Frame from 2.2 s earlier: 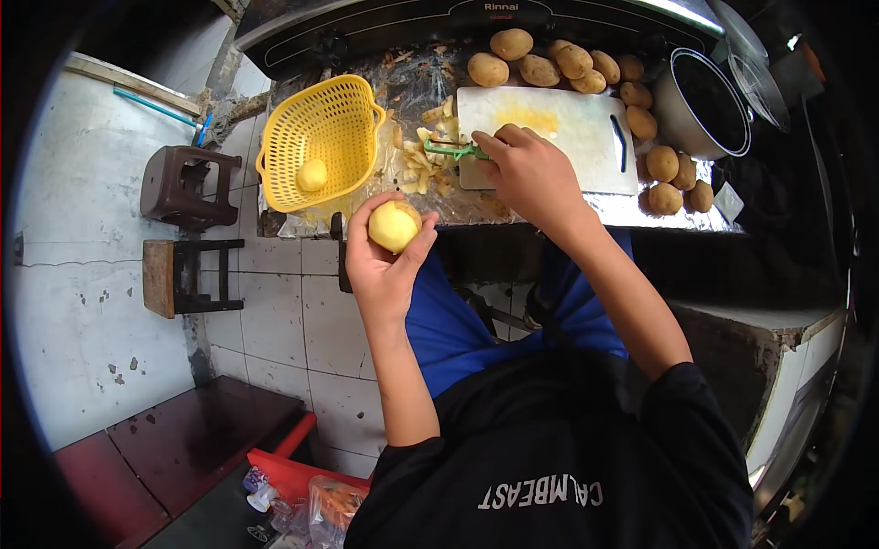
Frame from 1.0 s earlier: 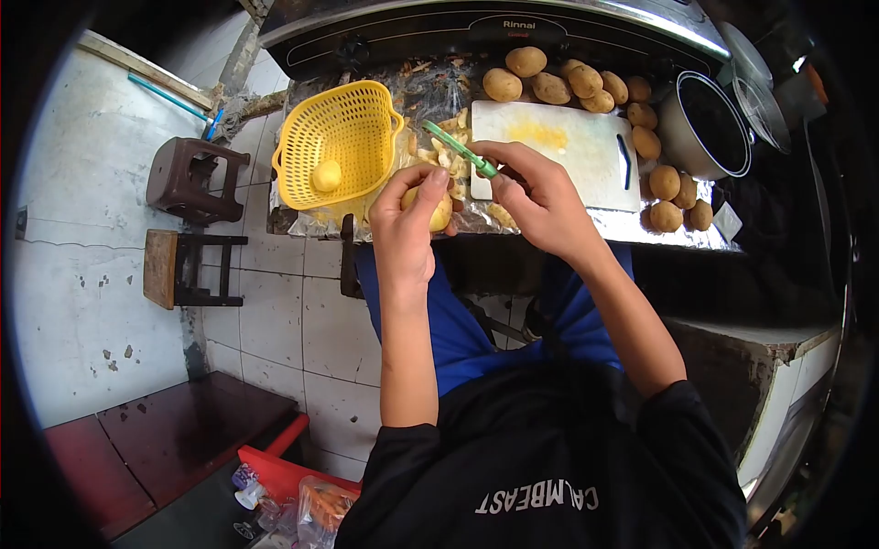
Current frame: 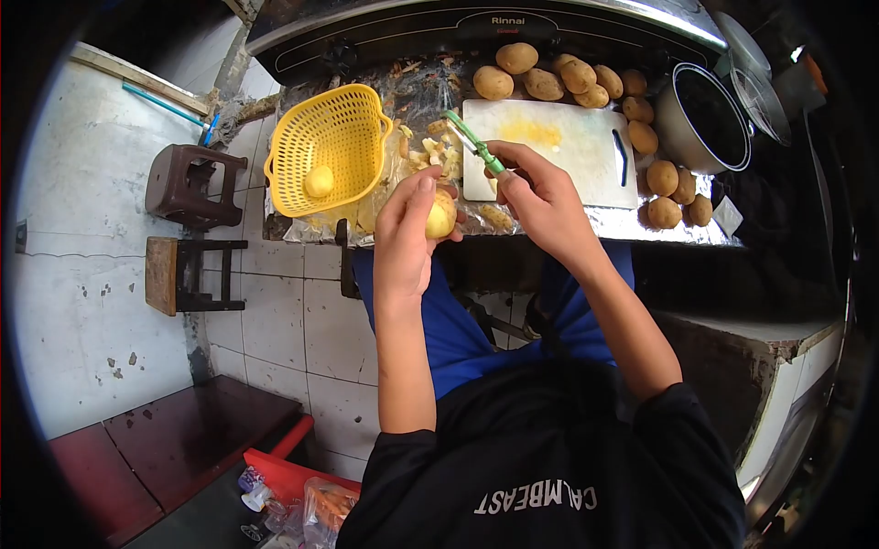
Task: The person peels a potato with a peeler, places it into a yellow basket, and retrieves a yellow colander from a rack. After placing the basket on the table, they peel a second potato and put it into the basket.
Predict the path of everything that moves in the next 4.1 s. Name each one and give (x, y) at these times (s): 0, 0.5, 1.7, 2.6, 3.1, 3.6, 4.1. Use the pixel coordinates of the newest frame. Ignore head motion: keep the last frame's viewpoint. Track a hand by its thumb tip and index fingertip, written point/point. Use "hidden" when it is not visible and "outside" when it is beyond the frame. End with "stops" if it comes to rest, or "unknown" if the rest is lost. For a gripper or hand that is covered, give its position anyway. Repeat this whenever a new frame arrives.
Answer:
partly peeled potato: (437, 215) (432, 246) (444, 283) (416, 222) (425, 246) (417, 245) (410, 222)
green vegetable peeler: (486, 155) (489, 249) (480, 232) (453, 216) (453, 213) (429, 197) (449, 155)
left hand: (440, 189)/(438, 172) (475, 266)/(429, 196) (490, 304)/(415, 228) (446, 236)/(411, 186) (454, 260)/(416, 203) (448, 267)/(410, 207) (441, 238)/(407, 189)
right hand: (503, 176)/(486, 153) (508, 274)/(507, 241) (495, 268)/(506, 237) (468, 236)/(472, 214) (466, 234)/(472, 216) (445, 219)/(450, 199) (459, 175)/(465, 165)

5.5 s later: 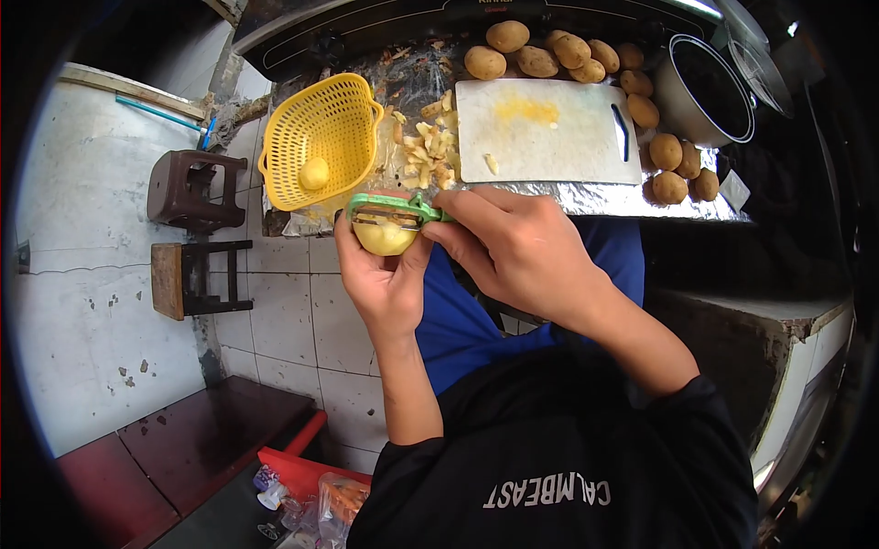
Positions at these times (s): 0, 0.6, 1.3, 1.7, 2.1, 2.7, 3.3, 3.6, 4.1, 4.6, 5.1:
partly peeled potato: (385, 228) (394, 238) (402, 189) (409, 200) (401, 213) (386, 228) (384, 242) (377, 232) (386, 212) (391, 213) (391, 249)
green vegetable peeler: (426, 211) (438, 208) (432, 156) (442, 134) (448, 208) (433, 220) (418, 221) (424, 208) (435, 159) (447, 130) (452, 239)
left hand: (429, 231)/(378, 193) (437, 241)/(376, 204) (430, 199)/(385, 157) (438, 205)/(399, 170) (437, 221)/(396, 173) (428, 229)/(370, 190) (420, 238)/(357, 209) (413, 230)/(355, 200) (426, 211)/(376, 179) (422, 215)/(387, 185) (442, 232)/(390, 203)
right hand: (440, 234)/(456, 218) (444, 233)/(468, 227) (439, 176)/(453, 172) (455, 146)/(456, 128) (461, 231)/(465, 205) (445, 250)/(461, 234) (428, 253)/(448, 244) (433, 238)/(455, 228) (445, 184)/(460, 175) (462, 156)/(466, 151) (468, 267)/(470, 238)

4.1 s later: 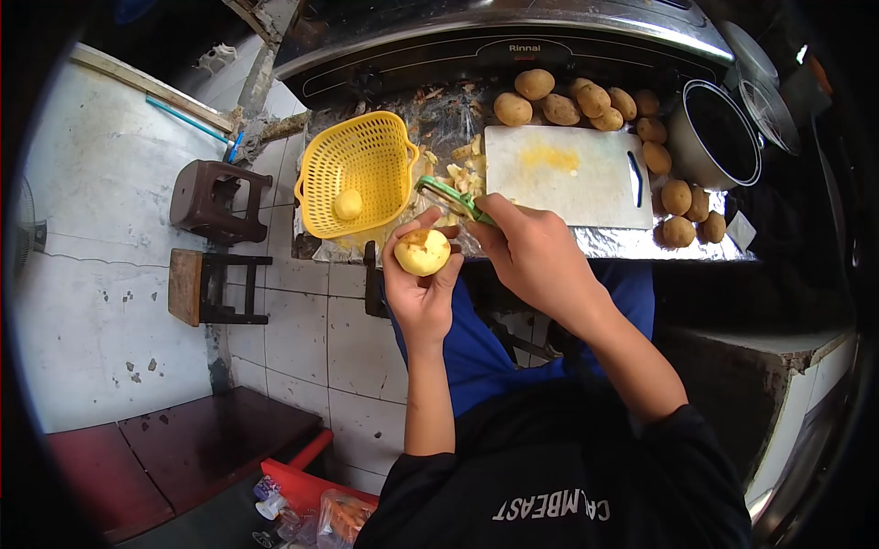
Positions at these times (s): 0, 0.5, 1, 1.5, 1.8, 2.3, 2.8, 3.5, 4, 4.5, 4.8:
partly peeled potato: (422, 251) (424, 251) (425, 285) (433, 301) (429, 300) (432, 308) (418, 329) (429, 329) (445, 293) (454, 318) (452, 314)
green vegetable peeler: (468, 206) (478, 177) (481, 280) (474, 275) (470, 276) (466, 294) (466, 316) (469, 309) (477, 284) (477, 295) (478, 286)
left hand: (458, 253)/(414, 220) (453, 256)/(422, 225) (471, 272)/(426, 243) (477, 282)/(430, 263) (476, 284)/(425, 257) (372, 294)/(424, 249) (365, 332)/(376, 249) (387, 332)/(370, 233) (390, 286)/(446, 251) (433, 303)/(448, 264) (425, 300)/(440, 266)
right hand: (477, 230)/(489, 222) (492, 203)/(495, 198) (494, 306)/(497, 280) (488, 301)/(500, 287) (482, 300)/(486, 273) (477, 316)/(493, 299) (479, 340)/(501, 327) (482, 333)/(505, 323) (488, 308)/(510, 299) (494, 314)/(519, 308) (493, 308)/(517, 303)

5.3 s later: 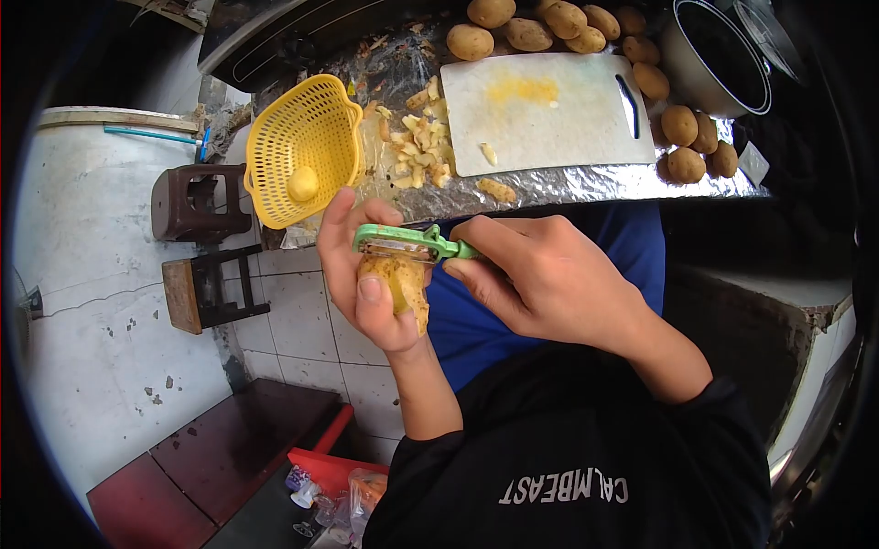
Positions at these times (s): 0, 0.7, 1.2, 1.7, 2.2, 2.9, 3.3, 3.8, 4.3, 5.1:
partly peeled potato: (396, 285) (403, 188) (420, 196) (395, 184) (404, 188) (449, 250) (474, 336) (471, 423) (463, 430) (448, 423)
green vegetable peeler: (439, 246) (421, 154) (425, 104) (425, 123) (441, 104) (492, 225) (560, 288) (571, 427) (548, 433) (518, 397)
left hand: (354, 291)/(345, 189) (380, 172)/(355, 115) (401, 184)/(363, 129) (403, 153)/(399, 141) (421, 164)/(421, 157) (427, 278)/(429, 188) (518, 376)/(465, 283) (521, 473)/(450, 351) (526, 453)/(433, 373) (509, 456)/(437, 360)
right hand: (458, 270)/(488, 259) (434, 169)/(456, 167) (437, 119)/(451, 110) (442, 138)/(440, 110) (453, 122)/(454, 98) (465, 299)/(467, 216) (555, 365)/(530, 296) (584, 436)/(574, 405) (571, 441)/(571, 414) (549, 419)/(551, 385)

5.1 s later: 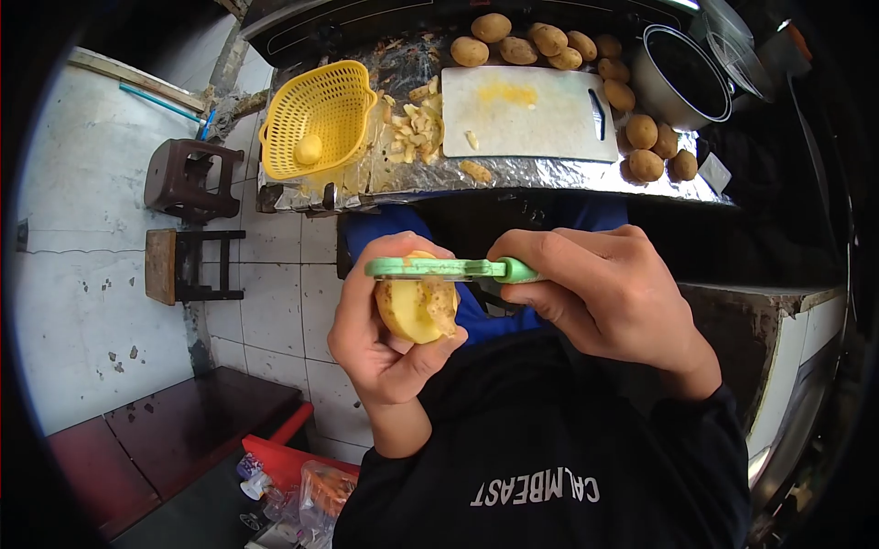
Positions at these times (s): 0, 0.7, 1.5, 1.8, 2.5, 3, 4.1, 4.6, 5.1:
partly peeled potato: (416, 298) (425, 162) (408, 167) (415, 187) (404, 185) (402, 175) (395, 179) (407, 185) (386, 164)
green vegetable peeler: (481, 269) (443, 119) (463, 169) (452, 165) (433, 144) (429, 120) (429, 166) (431, 150) (417, 116)
left hand: (472, 343)/(413, 237) (448, 181)/(406, 127) (436, 187)/(396, 134) (439, 207)/(394, 146) (423, 207)/(391, 142) (416, 191)/(393, 136) (413, 193)/(386, 145) (425, 212)/(398, 148) (386, 184)/(381, 116)
right hand: (509, 300)/(509, 255) (461, 140)/(471, 130) (480, 189)/(484, 164) (468, 194)/(473, 169) (448, 164)/(460, 155) (410, 154)/(421, 156) (445, 183)/(455, 170) (443, 168)/(463, 167) (430, 133)/(439, 132)

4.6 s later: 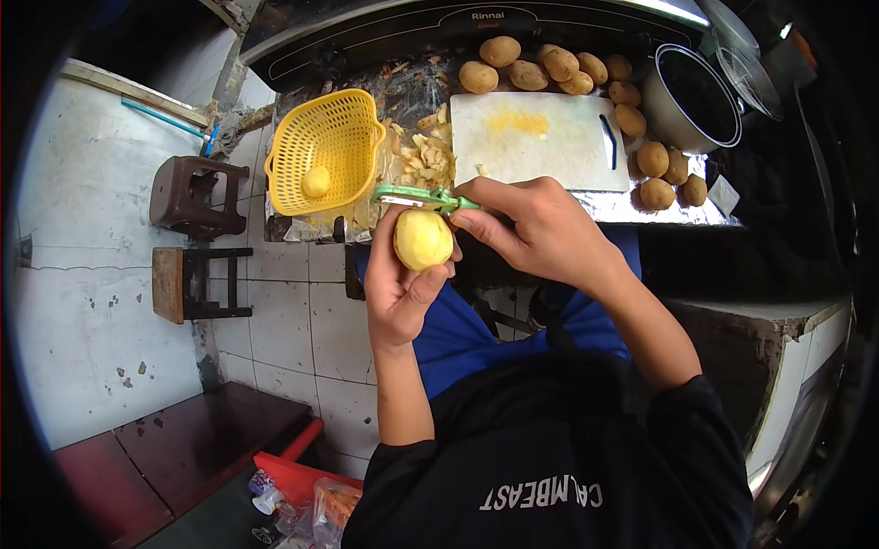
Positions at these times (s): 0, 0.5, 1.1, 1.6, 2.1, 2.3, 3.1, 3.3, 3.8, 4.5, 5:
partly peeled potato: (423, 239) (400, 213) (392, 222) (399, 244) (409, 219) (404, 211) (401, 224) (404, 219) (423, 215) (417, 251) (422, 254)
green vegetable peeler: (446, 202) (429, 160) (448, 193) (436, 219) (431, 173) (438, 152) (445, 134) (447, 155) (468, 181) (459, 262) (461, 251)
left hand: (442, 270)/(412, 196) (402, 238)/(392, 158) (390, 237)/(392, 186) (398, 270)/(377, 198) (398, 244)/(399, 170) (394, 231)/(390, 165) (385, 243)/(396, 174) (421, 235)/(394, 188) (453, 229)/(405, 190) (449, 259)/(409, 220) (454, 254)/(415, 223)
right hand: (460, 223)/(479, 217) (444, 179)/(453, 175) (464, 210)/(470, 199) (450, 243)/(451, 221) (442, 191)/(458, 187) (442, 167)/(454, 156) (436, 171)/(440, 154) (431, 197)/(435, 180) (444, 220)/(439, 203) (486, 286)/(482, 255) (484, 278)/(484, 246)

